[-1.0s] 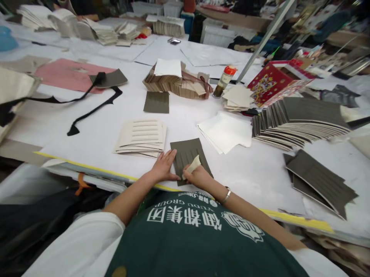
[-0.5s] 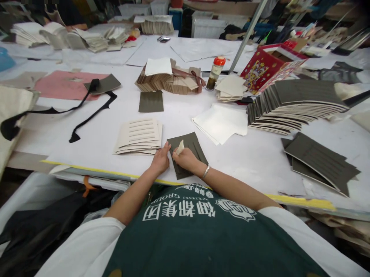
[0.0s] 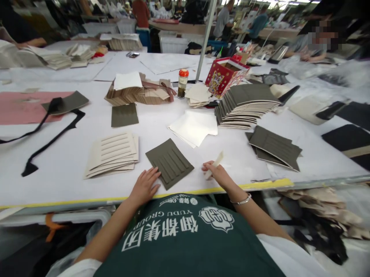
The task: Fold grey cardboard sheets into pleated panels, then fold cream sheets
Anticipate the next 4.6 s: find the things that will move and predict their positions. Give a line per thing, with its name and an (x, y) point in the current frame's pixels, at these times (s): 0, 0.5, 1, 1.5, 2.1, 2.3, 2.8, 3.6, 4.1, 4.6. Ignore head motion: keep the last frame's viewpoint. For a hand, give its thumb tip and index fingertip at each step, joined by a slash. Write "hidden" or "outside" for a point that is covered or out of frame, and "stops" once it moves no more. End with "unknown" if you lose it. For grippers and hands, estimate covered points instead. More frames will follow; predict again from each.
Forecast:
grey ribbed panel: (169, 163) (198, 150) (295, 134) (278, 138) stops
cream creasing stick: (214, 165) (214, 151) (327, 141) (231, 151) (236, 149) stops
cream ribbed sheet: (110, 152) (110, 152) (110, 152) (113, 154) (108, 144) (114, 137) (170, 159) (165, 161) (167, 160) (167, 160)
grey sheet with white backing: (193, 128) (193, 128) (193, 128) (193, 128) (193, 128) (194, 124) (195, 121) (227, 117) (202, 175) (184, 163)
left hand: (159, 183)/(161, 172) (183, 179)/(190, 171) unknown
right hand: (205, 163)/(204, 165) (205, 157)/(205, 157) (318, 140)/(316, 144) (229, 155)/(231, 152) (199, 146)/(199, 141) (188, 140)/(189, 136) (193, 132)/(190, 130) (230, 101)/(221, 102) (214, 159)/(200, 159) (201, 165)/(190, 171)

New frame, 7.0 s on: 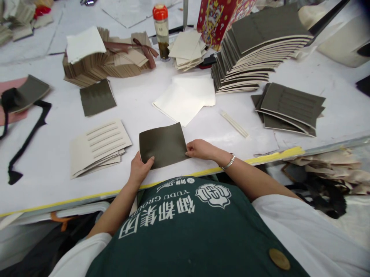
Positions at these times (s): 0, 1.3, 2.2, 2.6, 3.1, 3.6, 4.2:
grey sheet with white backing: (164, 145) (164, 148) (159, 151) stops
left hand: (152, 157)/(148, 150) (148, 167)/(146, 164) (174, 173)/(179, 166) (179, 170)/(181, 167) (184, 164)/(180, 162) (182, 165)/(180, 162) (181, 164)/(180, 159)
right hand: (188, 154)/(191, 156) (188, 156)/(193, 157) (183, 163)/(187, 165) (180, 150)/(186, 151) (184, 152)/(185, 153) (182, 147)/(183, 147) (182, 136)/(180, 136)

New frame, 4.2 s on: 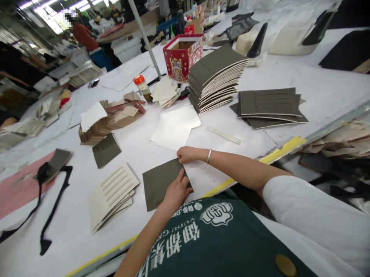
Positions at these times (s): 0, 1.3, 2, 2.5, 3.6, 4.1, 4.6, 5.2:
left hand: (190, 189)/(188, 185) (191, 189)/(188, 184) (178, 193)/(179, 188) (178, 200)/(180, 193) (170, 199)/(173, 194) (179, 198)/(181, 191) (166, 208)/(168, 203) (171, 193)/(168, 188)
right hand: (183, 161)/(182, 162) (183, 158)/(183, 159) (192, 171)/(186, 170) (185, 193)/(182, 194) (178, 190)/(175, 189) unknown

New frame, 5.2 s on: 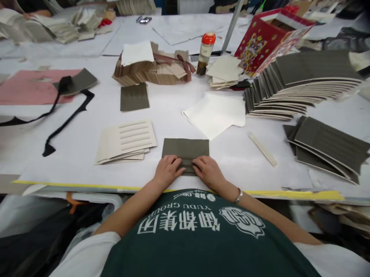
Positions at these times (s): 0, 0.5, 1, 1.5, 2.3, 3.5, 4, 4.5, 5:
cream creasing stick: (262, 149) (262, 149) (262, 149) (262, 149) (262, 149) hidden (216, 140) (226, 173) (181, 137)
left hand: (183, 168)/(181, 161) (188, 162)/(189, 156) (188, 152)/(188, 148) (172, 148)/(169, 150) (177, 147)/(177, 140) (186, 161)/(177, 142) (187, 159)/(178, 141) (174, 155)/(173, 145) (167, 158)/(170, 148)
right hand: (195, 166)/(193, 163) (193, 161)/(190, 156) (192, 153)/(189, 149) (201, 149)/(202, 149) (211, 158)/(204, 150) unknown

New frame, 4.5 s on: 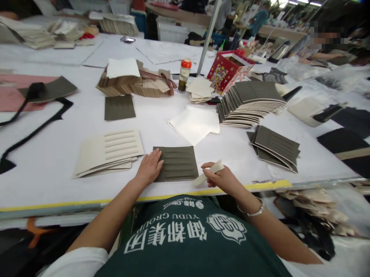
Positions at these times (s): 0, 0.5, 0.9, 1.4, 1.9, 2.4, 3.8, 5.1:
cream creasing stick: (209, 173) (167, 144) (172, 173) (173, 167) (224, 164) (193, 153) (176, 144) (175, 151)
grey sheet with white backing: (176, 163) (173, 163) (175, 163) (176, 164) (172, 163) (168, 161) stops
left hand: (162, 162)/(160, 153) (155, 165)/(158, 155) (155, 165)/(158, 156) (153, 166)/(156, 156) (198, 174)/(198, 161) (183, 178)/(182, 164) (176, 177)/(172, 161) (171, 182)/(164, 161)
right hand: (203, 169)/(200, 168) (165, 143)/(166, 148) (169, 171)/(170, 175) (172, 165)/(171, 169) (218, 162)/(215, 163) (187, 154)/(185, 156) (172, 144)/(172, 147) (171, 152)/(172, 156)

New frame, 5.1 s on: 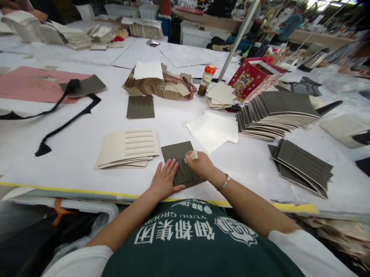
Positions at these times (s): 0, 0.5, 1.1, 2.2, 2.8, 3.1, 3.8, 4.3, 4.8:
cream creasing stick: (191, 156) (189, 152) (185, 154) (178, 149) (176, 156) (182, 157) (176, 156) (243, 182) (203, 166)
grey sheet with white backing: (183, 165) (184, 166) (182, 166) (183, 167) (184, 167) (184, 169) (186, 170) (187, 169) (190, 169)
left hand: (184, 186)/(178, 165) (183, 188)/(178, 165) (179, 189)/(173, 166) (177, 193)/(170, 164) (175, 190)/(169, 161) (175, 191)/(169, 161) (163, 173)/(169, 159) (175, 190)/(176, 169) (177, 195)/(174, 164)
right hand: (188, 157)/(187, 160) (185, 153)/(185, 157) (180, 155)/(180, 159) (177, 152)/(175, 156) (172, 156)/(172, 160) (177, 161)/(176, 165) (172, 160)/(172, 164) (235, 174)/(230, 181) (198, 165)/(195, 169)

